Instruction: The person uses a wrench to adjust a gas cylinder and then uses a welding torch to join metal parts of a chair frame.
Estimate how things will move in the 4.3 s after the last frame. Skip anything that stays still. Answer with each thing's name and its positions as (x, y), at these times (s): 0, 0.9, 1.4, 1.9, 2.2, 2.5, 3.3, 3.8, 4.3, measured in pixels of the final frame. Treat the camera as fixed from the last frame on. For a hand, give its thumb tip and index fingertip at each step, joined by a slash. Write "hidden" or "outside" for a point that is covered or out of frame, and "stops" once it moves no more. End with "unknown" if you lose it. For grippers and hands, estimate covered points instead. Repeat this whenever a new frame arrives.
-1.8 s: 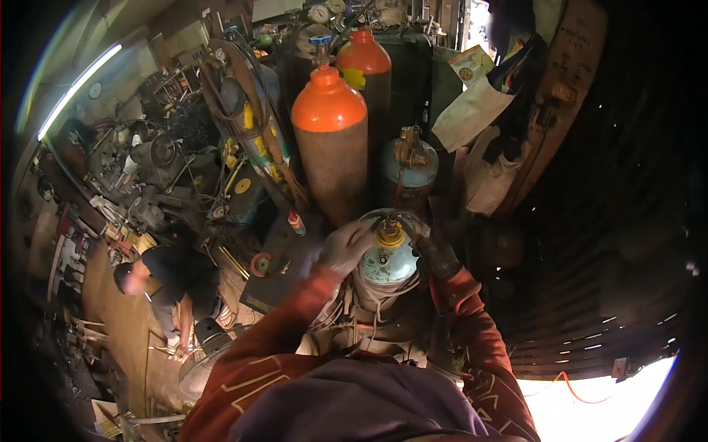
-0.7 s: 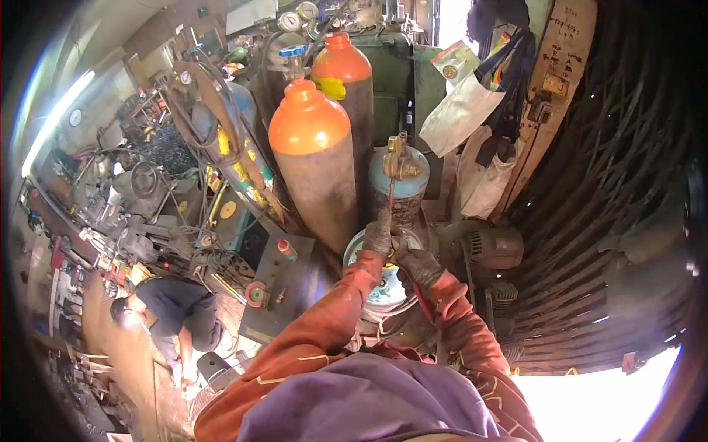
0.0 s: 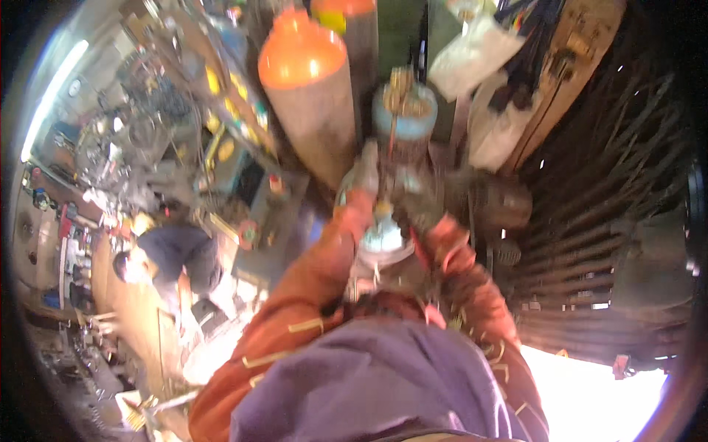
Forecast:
adjustable wrench with red handle: (407, 230) (434, 226) (456, 174) (434, 107) (433, 102) (432, 98) (433, 107) (432, 112) (439, 91)
left hand: (372, 143)/(389, 165) (384, 156)/(400, 169) (404, 178)/(399, 173) (391, 186)/(385, 176) (392, 190)/(385, 179) (392, 191)/(384, 178) (390, 189)/(385, 177) (394, 191)/(389, 177) (392, 195)/(387, 180)
right hand: (395, 192)/(392, 201) (432, 194)/(428, 203) (441, 137)/(437, 145) (416, 88)/(417, 98) (414, 84)/(416, 94) (413, 82)/(415, 92) (414, 91)/(416, 97) (414, 88)/(418, 96) (422, 82)/(424, 89)

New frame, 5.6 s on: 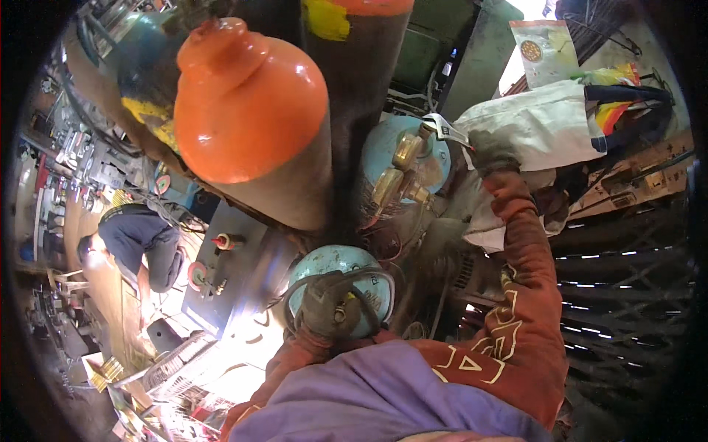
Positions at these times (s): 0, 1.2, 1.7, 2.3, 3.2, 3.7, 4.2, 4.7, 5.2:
adjustable wrench with red handle: (469, 144) (476, 129) (459, 102) (357, 160) (209, 263) hidden hidden hidden hidden
left hand: (357, 299)/(350, 284) (432, 154)/(432, 149) (428, 157)/(428, 150) (447, 161)/(444, 146) (225, 271)/(225, 269) unknown
right hand: (466, 144)/(472, 139) (484, 139)/(484, 130) (456, 89)/(465, 85) (407, 260)/(411, 232) (411, 362)/(420, 354) (422, 371)/(432, 359) (330, 432)/(333, 431) (220, 404)/(213, 399) (263, 438)/(260, 433)

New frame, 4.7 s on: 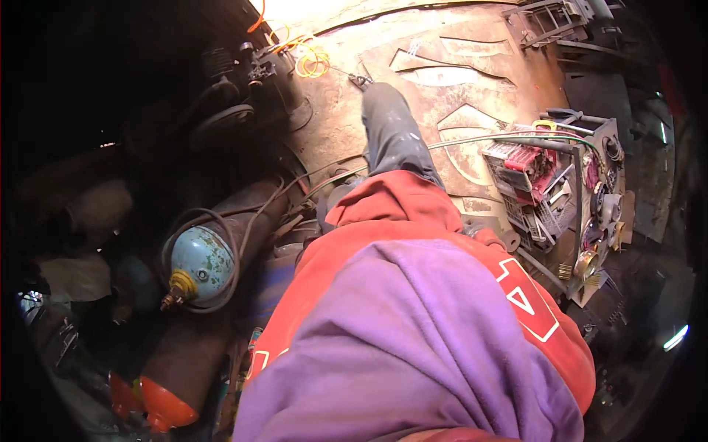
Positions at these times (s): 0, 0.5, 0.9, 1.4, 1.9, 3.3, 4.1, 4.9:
brass gas welding torch with red and green hoses: (603, 160) (603, 160) (603, 160) (594, 168) (610, 168) (486, 46) (449, 40) (428, 42)
right hand: (458, 226)/(461, 232) (472, 146)/(472, 150) (580, 163)/(575, 169) (584, 174)/(578, 168) (606, 198)/(599, 186) (458, 55)/(458, 50) (442, 48)/(441, 48) (426, 51)/(421, 53)

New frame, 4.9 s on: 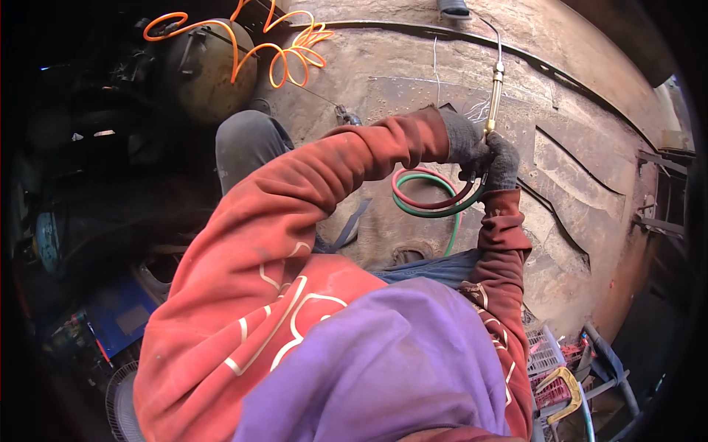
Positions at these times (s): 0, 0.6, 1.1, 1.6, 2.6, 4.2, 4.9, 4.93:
brass gas welding torch with red and green hoses: (492, 110) (520, 133) (546, 145) (531, 136) (524, 144) (498, 169) (494, 146) (491, 136)
left hand: (487, 156)/(472, 161) (486, 164)/(489, 161) (488, 163)/(480, 162) (467, 175)/(463, 175) (408, 148)/(404, 151) (447, 178)/(445, 177) (393, 148)/(385, 151) (386, 147)/(378, 150)
right hand: (492, 132)/(483, 132) (516, 133)/(497, 122) (525, 143)/(511, 133) (504, 138)/(489, 134) (485, 140)/(475, 149) (438, 183)/(441, 183) (455, 155)/(455, 151) (466, 148)/(460, 146)

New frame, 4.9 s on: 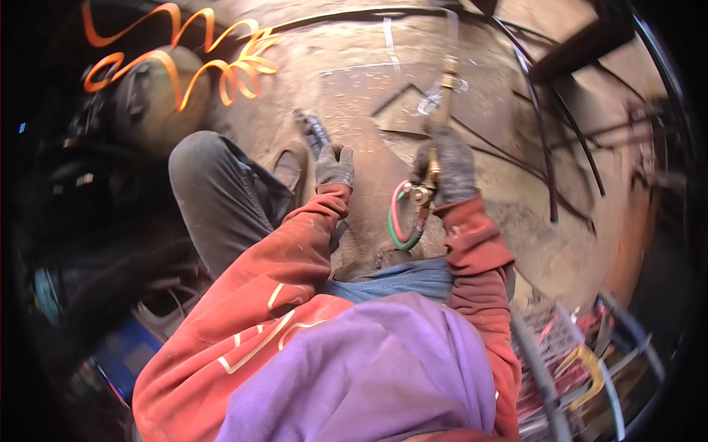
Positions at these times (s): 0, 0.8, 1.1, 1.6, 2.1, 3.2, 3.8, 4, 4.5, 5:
brass gas welding torch with red and green hoses: (444, 110) (417, 89) (423, 91) (433, 89) (453, 143) (417, 146) (492, 128) (531, 131) (526, 106) (537, 113)
black electrode holder with rod and cable: (313, 131) (313, 131) (313, 131) (319, 138) (353, 162) (345, 165) (301, 132) (304, 146) (314, 164) (269, 209)
left hand: (348, 148)/(342, 152) (404, 156)/(404, 150) (402, 144)/(402, 150) (334, 130)/(317, 128) (353, 163)/(350, 153) (332, 149)/(352, 135) (308, 125)/(302, 121) (321, 135)/(313, 125) (311, 127)/(307, 122) (467, 178)/(470, 169)
right hand: (426, 130)/(419, 130) (423, 95)/(403, 99) (425, 95)/(408, 98) (434, 108)/(429, 113) (450, 166)/(444, 165) (414, 161)/(418, 173) (485, 155)/(471, 142) (520, 159)/(501, 139) (539, 86)/(500, 71) (546, 123)/(506, 105)

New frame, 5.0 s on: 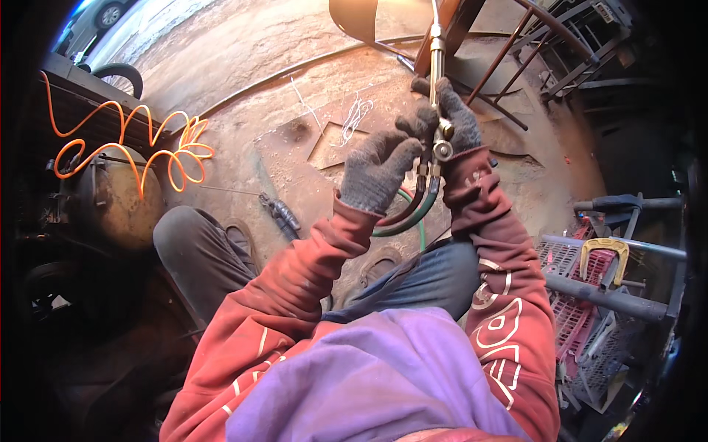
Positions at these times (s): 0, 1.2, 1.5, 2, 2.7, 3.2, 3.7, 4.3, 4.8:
brass gas welding torch with red and green hoses: (436, 80) (397, 75) (397, 79) (386, 76) (378, 73) (381, 76) stops
left hand: (410, 144)/(410, 141) (405, 165)/(400, 153) (405, 163)/(402, 156) (418, 149)/(408, 139) (399, 140)/(395, 125) (398, 143)/(392, 133) (409, 147)/(401, 137) (403, 145)/(393, 140) (404, 135)/(397, 123)
right hand: (445, 83)/(414, 88) (417, 90)/(380, 103) (415, 90)/(380, 100) (391, 91)/(369, 100) (379, 84)/(359, 95) (380, 89)/(365, 98) (384, 88)/(369, 97) stops

